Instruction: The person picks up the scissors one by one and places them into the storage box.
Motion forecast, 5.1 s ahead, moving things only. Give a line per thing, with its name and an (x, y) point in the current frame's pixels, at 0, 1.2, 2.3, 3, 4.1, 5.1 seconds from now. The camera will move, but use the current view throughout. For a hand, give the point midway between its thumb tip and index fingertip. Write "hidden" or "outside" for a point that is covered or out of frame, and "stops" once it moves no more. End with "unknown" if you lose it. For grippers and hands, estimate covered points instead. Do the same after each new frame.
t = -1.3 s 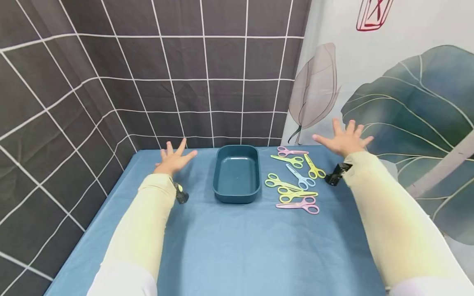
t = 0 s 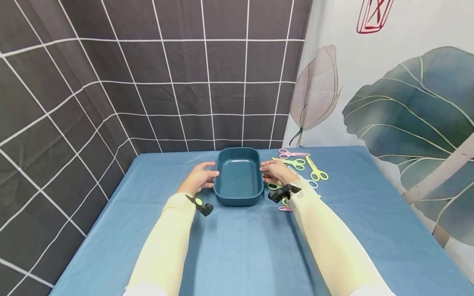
yellow scissors: (315, 170) (315, 170) (316, 169) (316, 172) (314, 169) (271, 154)
right hand: (263, 168) (328, 165) (320, 173) (327, 173) (320, 172) (276, 155)

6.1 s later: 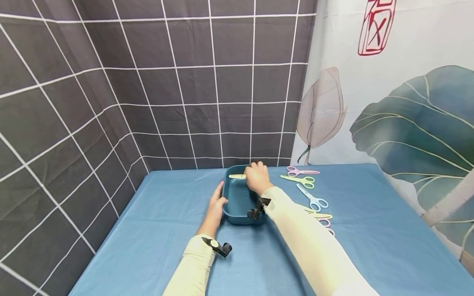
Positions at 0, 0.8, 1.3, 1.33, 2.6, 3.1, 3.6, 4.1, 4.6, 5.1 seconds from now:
yellow scissors: (243, 177) (241, 183) (243, 184) (243, 184) (249, 186) stops
right hand: (250, 177) (250, 182) (250, 183) (251, 183) (248, 168) (270, 169) (293, 184) (299, 199) (297, 205) (296, 205)

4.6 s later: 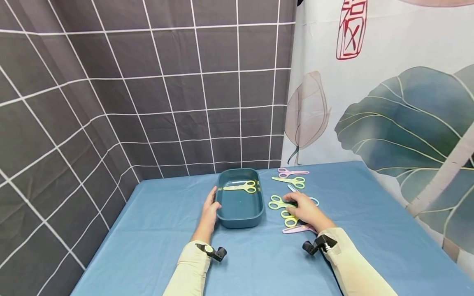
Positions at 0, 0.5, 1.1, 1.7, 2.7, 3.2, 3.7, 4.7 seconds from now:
light green scissors: (284, 204) (284, 204) (281, 201) (272, 187) (234, 189) (234, 195) stops
right hand: (288, 205) (288, 205) (286, 202) (276, 189) (238, 190) (238, 196) stops

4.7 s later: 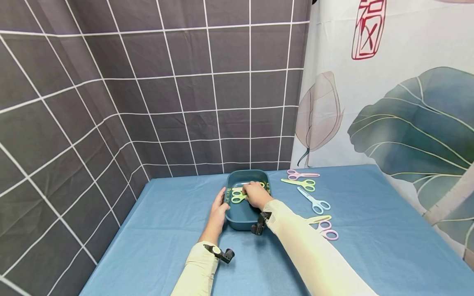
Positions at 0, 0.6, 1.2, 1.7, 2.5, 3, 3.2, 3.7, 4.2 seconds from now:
right hand: (247, 197) (248, 197) (248, 197) (248, 197) (250, 182) (287, 177) (299, 180) (314, 182) (309, 184)

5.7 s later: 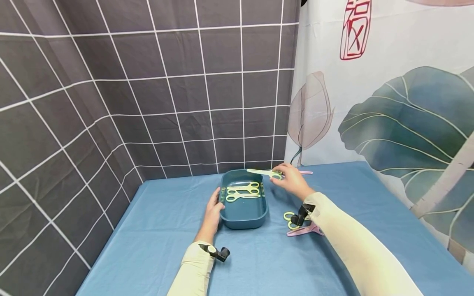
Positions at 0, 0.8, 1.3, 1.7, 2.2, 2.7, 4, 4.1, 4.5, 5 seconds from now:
light green scissors: (267, 173) (246, 195) (245, 200) (244, 204) (244, 205) (243, 204) (243, 208) stops
yellow scissors: (293, 220) (293, 220) (293, 220) (293, 220) (293, 220) (293, 220) (293, 220) (293, 220) (304, 225) (302, 227)
right hand: (275, 176) (253, 195) (253, 202) (256, 208) (257, 209) (255, 208) (292, 202) (295, 206) (302, 217) (303, 217)

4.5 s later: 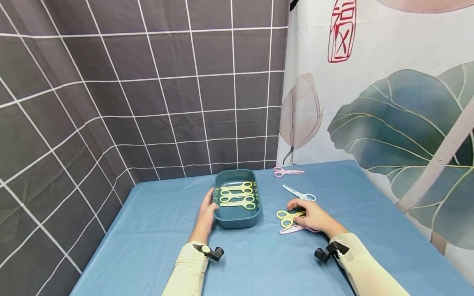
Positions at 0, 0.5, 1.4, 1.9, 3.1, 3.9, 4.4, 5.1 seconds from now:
yellow scissors: (292, 216) (291, 217) (274, 198) (234, 193) (229, 211) (229, 212) (229, 212) (236, 212)
right hand: (294, 215) (295, 215) (278, 197) (241, 189) (235, 211) (235, 211) (233, 211) (266, 189)

